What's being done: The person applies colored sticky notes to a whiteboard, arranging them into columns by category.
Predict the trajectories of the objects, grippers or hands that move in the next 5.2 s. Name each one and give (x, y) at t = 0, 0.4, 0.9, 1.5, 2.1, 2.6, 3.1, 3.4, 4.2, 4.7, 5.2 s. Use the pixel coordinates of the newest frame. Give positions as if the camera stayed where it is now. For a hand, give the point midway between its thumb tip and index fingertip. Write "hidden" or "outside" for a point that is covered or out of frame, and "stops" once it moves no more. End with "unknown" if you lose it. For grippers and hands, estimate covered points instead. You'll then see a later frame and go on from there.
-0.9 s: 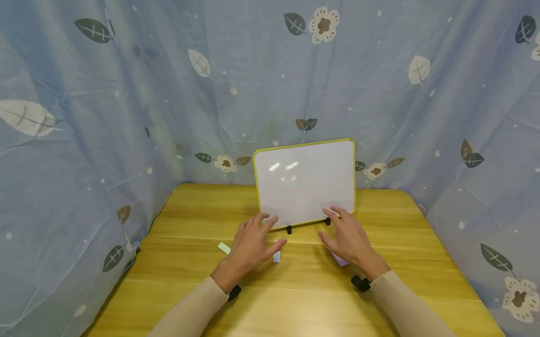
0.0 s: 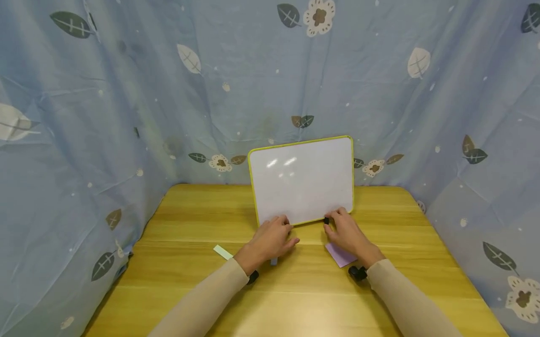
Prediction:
yellow-framed whiteboard on black stand: (302, 182) (302, 181) (300, 184) (297, 187) (294, 190) stops
narrow green sticky note pad: (224, 253) (224, 253) (224, 253) (224, 253) (224, 253) (224, 253) (224, 253) (224, 253) (241, 248) (261, 247) (266, 251)
left hand: (293, 237) (290, 235) (284, 234) (274, 234) (272, 239) (272, 241) (252, 247) (232, 252) (241, 253) (260, 254) (270, 257)
right hand: (323, 222) (323, 222) (319, 226) (311, 232) (309, 236) (309, 236) (307, 235) (307, 233) (300, 234) (286, 240) (274, 253)

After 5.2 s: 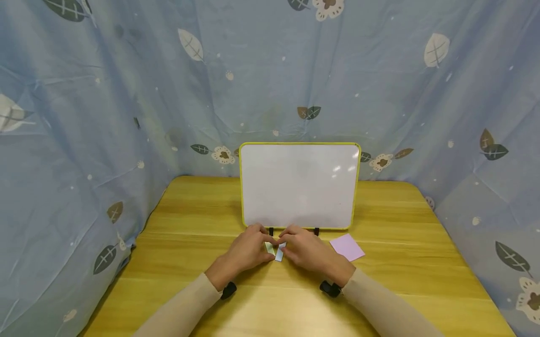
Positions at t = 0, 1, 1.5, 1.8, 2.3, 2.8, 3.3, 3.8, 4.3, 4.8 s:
green sticky note strip: hidden hidden hidden hidden (268, 247) (268, 247) (269, 243) (271, 236) (272, 231) (271, 211)
right hand: (277, 249) (264, 259) (264, 258) (264, 257) (266, 252) (267, 246) (268, 238) (270, 232) (272, 225) (272, 212)

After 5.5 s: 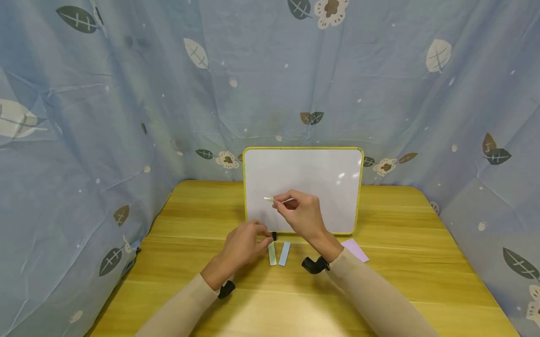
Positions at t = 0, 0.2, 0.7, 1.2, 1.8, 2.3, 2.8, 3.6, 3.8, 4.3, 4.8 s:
green sticky note strip: (271, 198) (269, 196) (267, 182) (262, 172) stops
left hand: (268, 241) (265, 229) (249, 187) (246, 156) (248, 150) (250, 149) (256, 149) (260, 150) (259, 149) (259, 153) (253, 153)
right hand: (272, 203) (271, 201) (267, 189) (260, 179) (255, 172) (257, 171) (257, 173) (257, 177) (257, 178) (257, 186) (258, 191)

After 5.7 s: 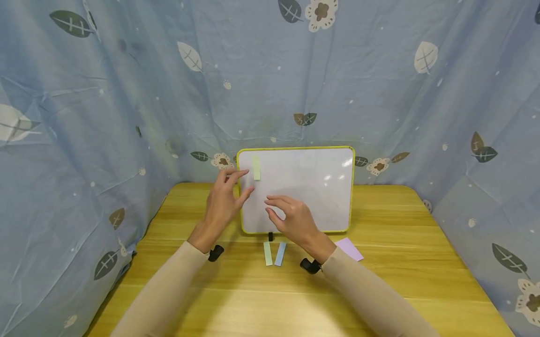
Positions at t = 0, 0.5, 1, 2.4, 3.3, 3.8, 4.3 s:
left hand: (248, 180) (256, 211) (262, 244) (262, 253) stops
right hand: (263, 207) (268, 221) (266, 233) (264, 262) (264, 257) (263, 254) (265, 246)

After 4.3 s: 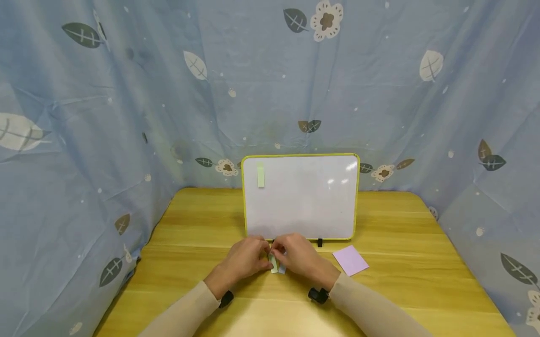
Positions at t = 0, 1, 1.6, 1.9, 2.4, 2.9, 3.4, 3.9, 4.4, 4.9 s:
green sticky note strip: (273, 258) (272, 247) (272, 244) (273, 244) (271, 239) (269, 228) (271, 217) (270, 209) (268, 203) (266, 200)
left hand: (268, 262) (269, 264) (270, 265) (269, 265) (270, 265) (270, 264) (269, 249) (259, 217) (250, 193) (252, 181)
right hand: (269, 253) (270, 239) (271, 237) (271, 236) (270, 233) (268, 226) (270, 222) (270, 218) (267, 214) (264, 210)

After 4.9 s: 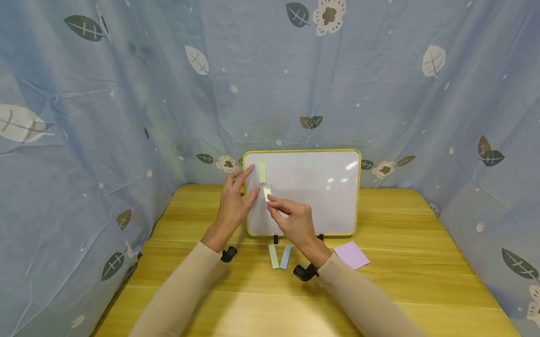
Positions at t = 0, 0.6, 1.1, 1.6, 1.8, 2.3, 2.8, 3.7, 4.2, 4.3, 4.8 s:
left hand: (253, 177) (253, 174) (253, 175) (253, 174) (254, 174) (256, 170) (256, 169) (256, 173) (252, 179) (252, 180) (251, 190)
right hand: (265, 206) (262, 204) (261, 203) (260, 203) (259, 202) (259, 203) (259, 205) (261, 212) (264, 215) (264, 215) (266, 220)

